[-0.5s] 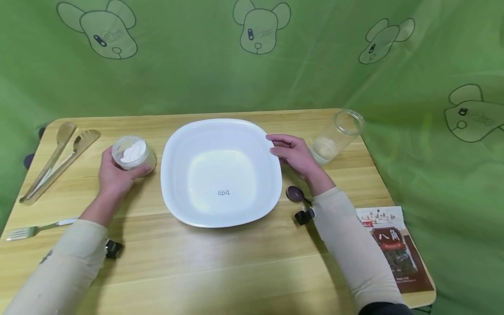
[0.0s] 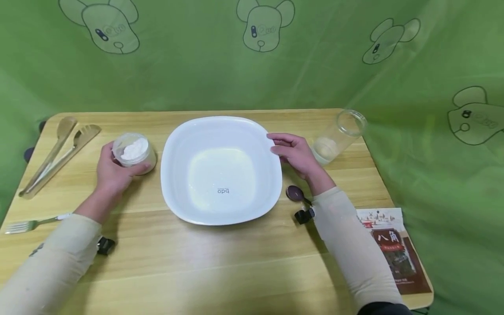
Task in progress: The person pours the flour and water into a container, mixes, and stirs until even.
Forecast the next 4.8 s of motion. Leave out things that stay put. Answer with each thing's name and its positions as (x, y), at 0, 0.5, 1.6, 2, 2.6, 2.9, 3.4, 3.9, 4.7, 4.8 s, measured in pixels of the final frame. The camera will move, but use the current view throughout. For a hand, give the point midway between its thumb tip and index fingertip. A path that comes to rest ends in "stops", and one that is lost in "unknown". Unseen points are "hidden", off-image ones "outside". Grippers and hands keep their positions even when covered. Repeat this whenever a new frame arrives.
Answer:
translucent plastic flour jar: (135, 153) (126, 148) (159, 142) (180, 147) (197, 155) (198, 158) (202, 159) (205, 157) stops
left hand: (150, 153) (143, 148) (174, 144) (191, 149) (207, 156) (209, 159) (210, 158) (212, 157) stops

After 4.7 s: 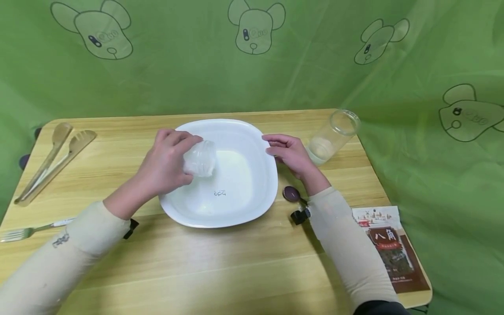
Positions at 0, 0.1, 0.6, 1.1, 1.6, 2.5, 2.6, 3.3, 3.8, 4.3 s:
translucent plastic flour jar: (200, 158) (202, 159) (204, 158) (202, 154) (190, 152) (134, 145) (126, 146) (111, 154) (119, 159) (123, 162)
left hand: (208, 158) (210, 158) (213, 157) (213, 155) (203, 153) (148, 147) (140, 149) (126, 154) (134, 158) (136, 161)

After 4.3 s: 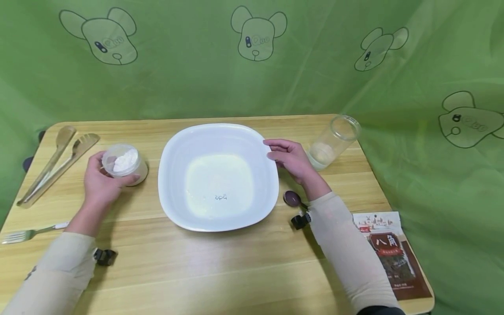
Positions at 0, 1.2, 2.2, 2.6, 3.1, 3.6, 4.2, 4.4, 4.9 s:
tall clear glass jar: (333, 142) (333, 142) (333, 142) (333, 142) (333, 142) (332, 143) (328, 140) (324, 139) (307, 141)
left hand: (138, 164) (152, 180) (184, 177) stops
right hand: (278, 148) (277, 148) (301, 158) (338, 162) (355, 141) (343, 140) (339, 137) (334, 136) (317, 140)

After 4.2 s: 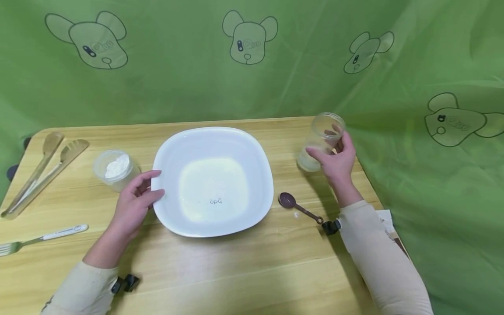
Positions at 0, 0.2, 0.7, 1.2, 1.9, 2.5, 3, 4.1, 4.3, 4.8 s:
tall clear glass jar: (320, 142) (316, 141) (300, 143) (287, 144) (280, 148) (277, 151) (278, 152) (278, 153) (276, 154) (282, 146)
right hand: (331, 138) (326, 137) (309, 142) (301, 145) (295, 149) (294, 151) (294, 151) (294, 152) (292, 154) (293, 149)

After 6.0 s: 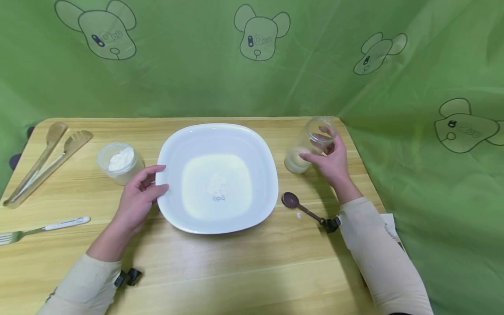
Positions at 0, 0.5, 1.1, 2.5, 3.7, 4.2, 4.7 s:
dark brown spoon: (301, 207) (301, 207) (301, 207) (299, 207) (258, 171) (235, 177) (224, 186)
right hand: (322, 141) (323, 142) (325, 175) (327, 216) (294, 176) (262, 176) (253, 181)

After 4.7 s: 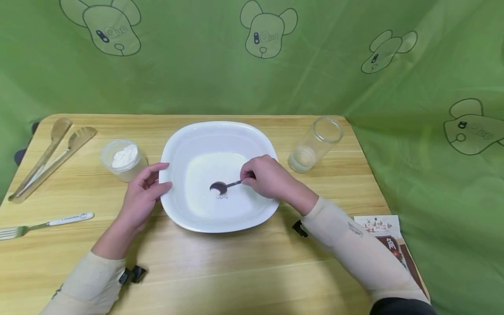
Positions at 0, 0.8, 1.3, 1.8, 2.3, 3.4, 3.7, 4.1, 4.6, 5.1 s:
dark brown spoon: (228, 186) (244, 177) (238, 185) (234, 189) (232, 194) (234, 199) (241, 171) (243, 182) (242, 178) (231, 187)
right hand: (257, 180) (268, 173) (262, 179) (259, 182) (260, 186) (261, 188) (264, 171) (267, 179) (265, 177) (255, 185)

